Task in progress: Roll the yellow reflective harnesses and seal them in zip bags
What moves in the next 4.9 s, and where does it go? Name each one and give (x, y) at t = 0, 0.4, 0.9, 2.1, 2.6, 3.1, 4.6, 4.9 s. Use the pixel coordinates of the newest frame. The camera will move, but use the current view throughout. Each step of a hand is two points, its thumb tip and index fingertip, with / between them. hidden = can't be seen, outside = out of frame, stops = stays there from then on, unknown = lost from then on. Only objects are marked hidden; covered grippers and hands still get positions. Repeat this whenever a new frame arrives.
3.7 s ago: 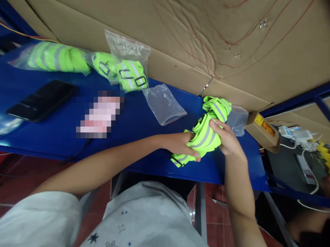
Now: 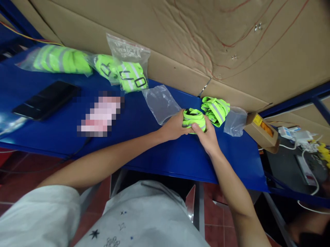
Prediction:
yellow reflective harness: (194, 120) (197, 118) (204, 116) (196, 131) (194, 125) (192, 122) (190, 123) (188, 125)
clear zip bag: (161, 104) (161, 104) (168, 105) (164, 117) (162, 118) (160, 112) stops
left hand: (198, 129)/(192, 116) (194, 125)/(191, 105) (161, 127)/(183, 107) (187, 142)/(196, 115) (187, 131)/(192, 112) (185, 134)/(192, 109) (188, 136)/(192, 109) (187, 138)/(190, 110)
right hand: (194, 123)/(195, 114) (191, 122)/(195, 112) (205, 115)/(202, 110) (194, 127)/(194, 121) (193, 124)/(197, 114) (194, 119)/(196, 111) (193, 117)/(197, 116) (189, 124)/(187, 118)

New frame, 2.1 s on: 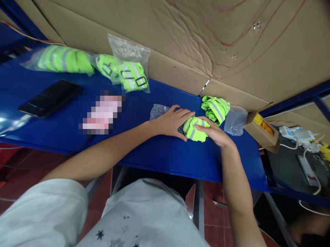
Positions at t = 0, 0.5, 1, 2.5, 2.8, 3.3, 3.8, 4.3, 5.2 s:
yellow reflective harness: (195, 129) (193, 124) (191, 121) (190, 122) (188, 124) (189, 124) (190, 124) (187, 122) (170, 132)
clear zip bag: (164, 115) (162, 116) (160, 111) (159, 113) (159, 111) (158, 109) (160, 108) (161, 110) (173, 130)
left hand: (186, 141)/(196, 114) (186, 129)/(192, 111) (185, 132)/(192, 108) (188, 134)/(192, 108) (186, 136)/(190, 109) (185, 138)/(193, 110) (183, 136)/(189, 112) (183, 134)/(190, 113) (194, 137)/(198, 123)
right hand: (194, 125)/(194, 120) (193, 122)/(197, 113) (193, 117)/(196, 110) (193, 116)/(197, 115) (189, 122)/(187, 117) (180, 129)/(183, 119) (185, 124)/(191, 118) (183, 131)/(191, 113) (176, 145)/(174, 130)

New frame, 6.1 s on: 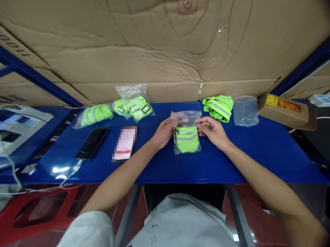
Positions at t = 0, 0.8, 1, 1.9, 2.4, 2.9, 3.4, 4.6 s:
yellow reflective harness: (187, 139) (188, 143) (187, 143) (187, 144) (188, 146) (190, 148) (192, 152) (192, 153)
clear zip bag: (186, 133) (186, 138) (186, 138) (187, 139) (187, 140) (189, 142) (191, 146) (191, 150)
left hand: (178, 116)/(184, 115) (175, 116)/(185, 117) (174, 115)/(184, 116) (178, 118)/(183, 116) (179, 119)/(185, 116) (182, 121)/(189, 119) (185, 125)/(193, 122) (190, 131)/(190, 130)
right hand: (198, 124)/(198, 124) (199, 120)/(201, 123) (199, 120)/(200, 123) (200, 121)/(203, 123) (199, 121)/(203, 124) (197, 125)/(201, 127) (196, 129)/(200, 130) (195, 132)/(195, 133)

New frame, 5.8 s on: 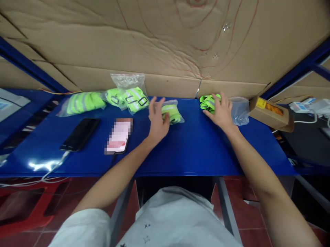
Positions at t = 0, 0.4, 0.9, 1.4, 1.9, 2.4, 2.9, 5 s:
yellow reflective harness: (210, 104) (208, 106) (229, 108) (210, 125) (205, 128) (203, 123) (205, 125) hidden
left hand: (170, 112)/(165, 100) (182, 125)/(188, 121) (196, 147)/(197, 120) (193, 149)/(193, 137) (181, 174)/(176, 161) (171, 157)/(178, 149) (181, 159)/(184, 152) unknown
right hand: (204, 109)/(212, 94) (207, 96)/(206, 91) (254, 67)/(253, 72) (225, 113)/(224, 99) (199, 134)/(192, 124) (198, 132)/(195, 122) (179, 173)/(185, 149) unknown

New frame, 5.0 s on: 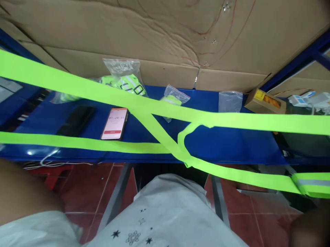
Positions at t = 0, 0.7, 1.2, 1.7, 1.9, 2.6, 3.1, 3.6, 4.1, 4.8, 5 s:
yellow reflective harness: hidden (204, 146) (196, 129) (191, 127) (190, 124) (187, 121) (190, 115) (192, 112) (186, 116) (192, 117) (188, 117)

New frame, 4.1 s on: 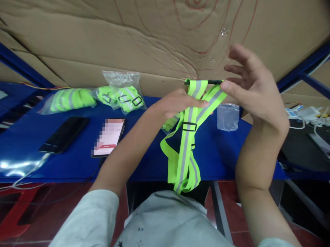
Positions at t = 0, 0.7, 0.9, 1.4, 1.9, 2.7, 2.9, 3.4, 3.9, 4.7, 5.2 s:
yellow reflective harness: (189, 132) (194, 133) (191, 132) (194, 125) (190, 130) (199, 117) (198, 119) (196, 121) (177, 136) (187, 127) (199, 111)
left hand: (215, 107)/(216, 97) (211, 121)/(215, 109) (206, 118)/(210, 106) (217, 113)/(218, 112) (217, 125)/(222, 129) (216, 129)/(223, 123) (212, 132)/(220, 127) (212, 128)/(217, 123) (212, 117)/(213, 115) (210, 123)/(213, 119) (208, 123)/(212, 122)
right hand: (215, 88)/(218, 62) (205, 81)/(209, 82) (201, 86)/(197, 88) (210, 78)/(205, 83) (208, 80)/(207, 85) (212, 76)/(213, 83) (221, 74)/(212, 75) (217, 74)/(210, 78) (198, 93)/(191, 98) (202, 91)/(200, 86) (214, 76)/(210, 79)

